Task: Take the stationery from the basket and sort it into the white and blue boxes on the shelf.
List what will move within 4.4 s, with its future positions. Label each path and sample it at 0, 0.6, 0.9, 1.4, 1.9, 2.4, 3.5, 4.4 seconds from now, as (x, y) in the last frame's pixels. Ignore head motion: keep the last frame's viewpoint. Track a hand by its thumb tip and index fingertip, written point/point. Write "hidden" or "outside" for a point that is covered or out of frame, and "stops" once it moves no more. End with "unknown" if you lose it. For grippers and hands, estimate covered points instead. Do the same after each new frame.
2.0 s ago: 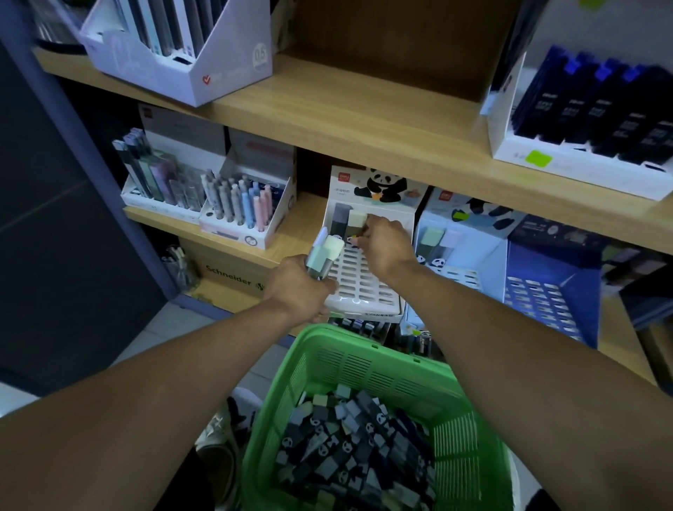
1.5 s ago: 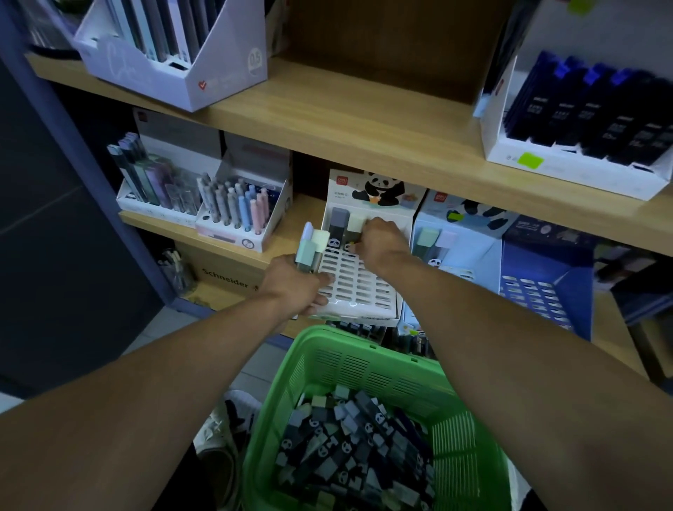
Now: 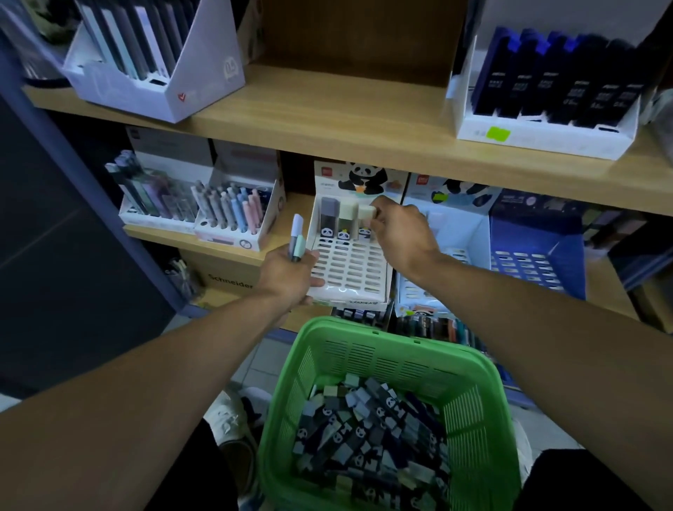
green-capped panda lead case: (300, 250) (309, 258) (311, 260) (316, 259) (348, 275) (398, 234) (381, 222) hidden
lilac-capped panda lead case: (296, 234) (305, 245) (308, 248) (313, 245) (338, 243) (330, 251) (334, 257) (358, 244)
left hand: (313, 247)/(314, 252) (321, 261)/(320, 261) (324, 261)/(323, 262) (330, 261)/(329, 263) (356, 253)/(371, 263) (343, 264)/(352, 271) (338, 265)/(339, 265) (363, 264)/(375, 262)
right hand: (379, 216)/(376, 220) (369, 222)/(375, 215) (372, 222)/(375, 206) (369, 228)/(377, 220) (365, 263)/(371, 262) (406, 229)/(411, 213) (395, 205)/(386, 198) (370, 220)/(368, 224)

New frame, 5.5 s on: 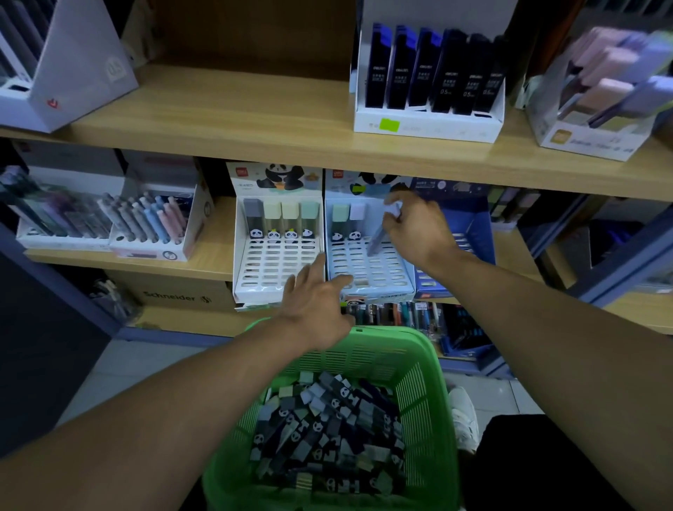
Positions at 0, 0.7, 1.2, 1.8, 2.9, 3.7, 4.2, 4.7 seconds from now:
lilac-capped panda lead case: (383, 229) (380, 220) (374, 220) stops
left hand: (355, 316)/(353, 268) (339, 321)/(335, 271) (333, 319)/(334, 273) (332, 319)/(334, 274) (325, 316)/(335, 280) unknown
right hand: (392, 210)/(387, 208) (383, 203)/(390, 215) (374, 200)/(376, 207) (372, 200)/(367, 205) (378, 204)/(371, 201) unknown

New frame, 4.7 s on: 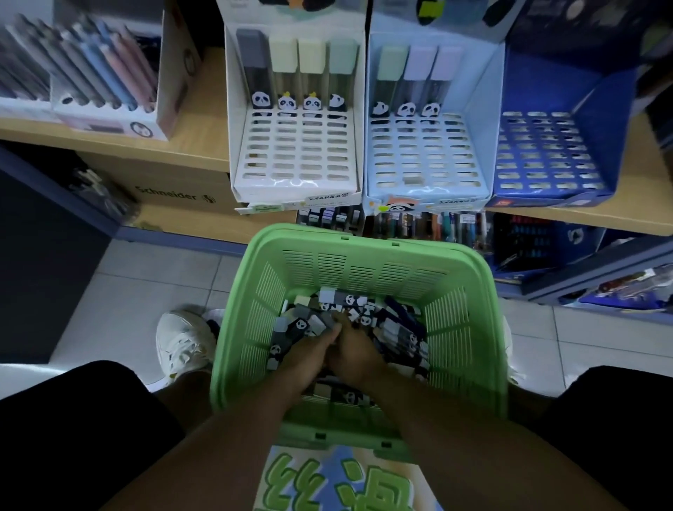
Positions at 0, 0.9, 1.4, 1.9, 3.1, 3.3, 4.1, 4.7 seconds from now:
pale blue-capped panda lead case: hidden hidden hidden hidden (501, 83) (498, 68) (491, 73) (488, 73)
left hand: (343, 322)/(344, 343) (357, 336)/(354, 347) (353, 339)/(343, 351) (383, 308)/(369, 314) (421, 197)/(412, 210) (447, 191)/(436, 191) (423, 180)/(413, 175) (423, 184)/(410, 177)
right hand: (322, 347)/(328, 312) (402, 330)/(400, 325) (399, 333)/(390, 318) (361, 333)/(361, 328) (502, 74)/(510, 31) (504, 54)/(497, 23) (498, 66)/(488, 60) (531, 50)/(508, 42)

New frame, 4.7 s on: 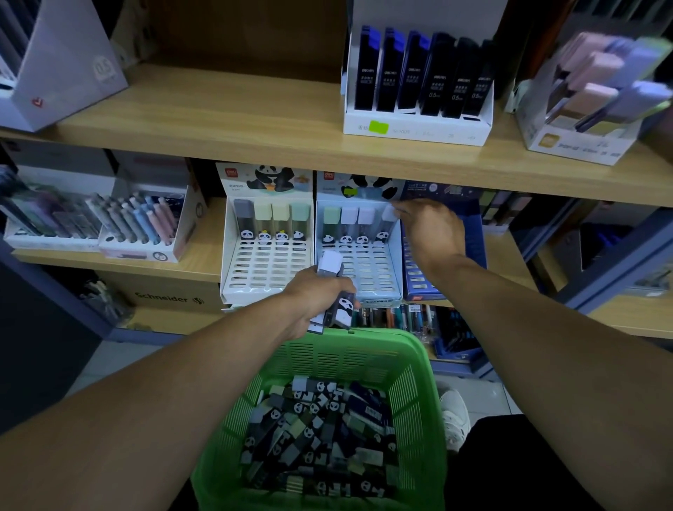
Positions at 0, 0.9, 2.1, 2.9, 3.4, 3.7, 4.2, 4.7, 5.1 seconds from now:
lavender-capped panda lead case: hidden hidden (244, 285) (249, 221) (237, 224) stops
grey-capped panda lead case: hidden hidden hidden hidden hidden hidden hidden (212, 272) (234, 271)
lavender-capped panda lead case: hidden hidden hidden hidden hidden hidden hidden (194, 274) (210, 276)
left hand: (353, 290)/(347, 285) (343, 270)/(341, 273) (238, 262)/(230, 266) (214, 257)/(215, 265) (208, 267)/(216, 269) (212, 259)/(220, 264) (217, 258)/(224, 264) (219, 254)/(231, 260) (246, 247)/(251, 261)
right hand: (409, 211)/(398, 205) (381, 211)/(372, 205) (256, 220)/(238, 201) (257, 203)/(259, 205) (241, 208)/(234, 203) (240, 204)/(235, 208) (251, 196)/(243, 196) (229, 226)/(231, 230) (248, 243)/(242, 240)

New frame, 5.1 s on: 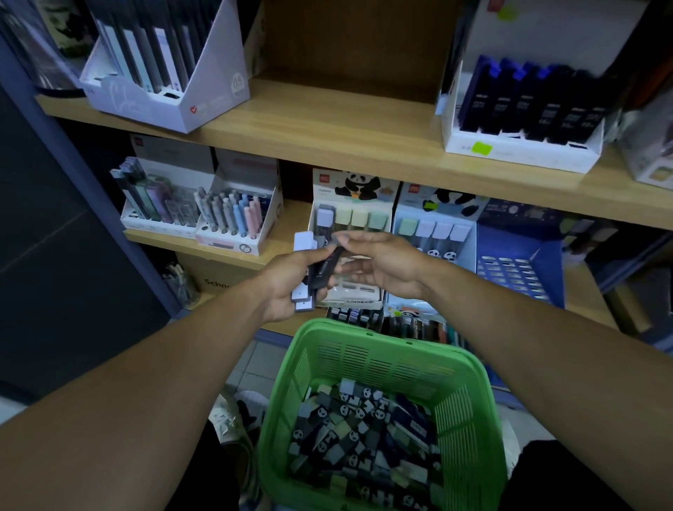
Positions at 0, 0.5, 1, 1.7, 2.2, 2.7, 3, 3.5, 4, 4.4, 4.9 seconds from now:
grey-capped panda lead case: (326, 268) (340, 247) (347, 263) (347, 227) stops
lavender-capped panda lead case: hidden hidden hidden (300, 278) (310, 266) (314, 266) (318, 261) (374, 228) (365, 230) (361, 231) (358, 230)
lavender-capped panda lead case: (303, 270) (303, 271) (312, 274) (302, 276) (296, 278) (300, 279) (302, 273) (318, 285) (318, 277) (319, 276) (325, 277)
left hand: (337, 247)/(340, 261) (331, 239)/(345, 256) (359, 264)/(352, 269) (306, 254)/(311, 264) (312, 256)/(320, 261) (313, 255)/(320, 258) (319, 250)/(325, 257) (322, 264)/(324, 262) (322, 265)/(328, 270) (320, 263)/(328, 269) (326, 266)/(332, 272)
right hand: (339, 244)/(330, 240) (352, 238)/(347, 222) (359, 248)/(349, 230) (355, 217)/(354, 211) (349, 215)/(344, 213) (355, 213)/(342, 209) (335, 219)/(333, 220) (381, 210)/(387, 218) (367, 219)/(369, 214) (365, 221)/(364, 215) (368, 219)/(359, 213)

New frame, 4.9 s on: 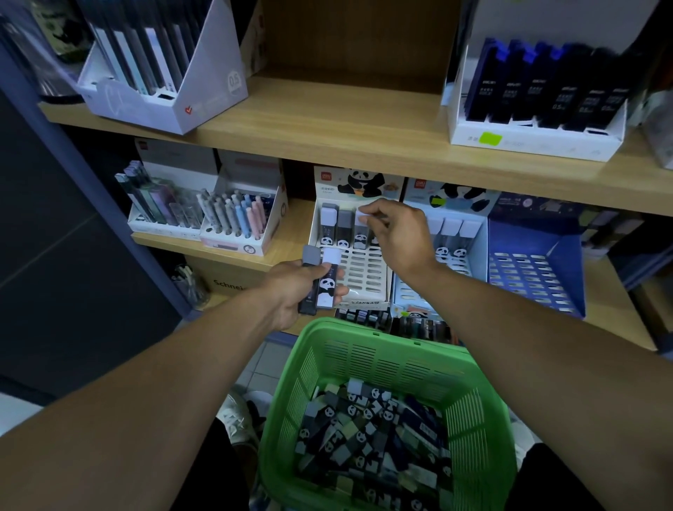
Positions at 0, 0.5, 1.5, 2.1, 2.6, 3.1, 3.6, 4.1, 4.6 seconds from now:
lavender-capped panda lead case: (328, 278) (332, 279) (344, 276) (385, 222) (380, 230) stops
grey-capped panda lead case: (309, 279) (313, 277) (325, 274) (320, 281) (327, 280) (339, 267) (349, 266) (407, 261) (428, 231)
left hand: (329, 266)/(335, 273) (331, 265)/(337, 268) (346, 263)/(349, 264) (319, 255)/(333, 267) (329, 264)/(337, 265) (343, 259)/(340, 257) (355, 264)/(349, 257) (410, 272)/(402, 271) (412, 330)/(404, 268)
right hand: (372, 217)/(363, 211) (372, 216)/(362, 212) (347, 240)/(348, 243) (395, 206)/(392, 200) (391, 217)/(385, 212) (395, 212)/(389, 209) (392, 210)/(390, 209) (417, 242)/(421, 236) (446, 224)/(438, 216)

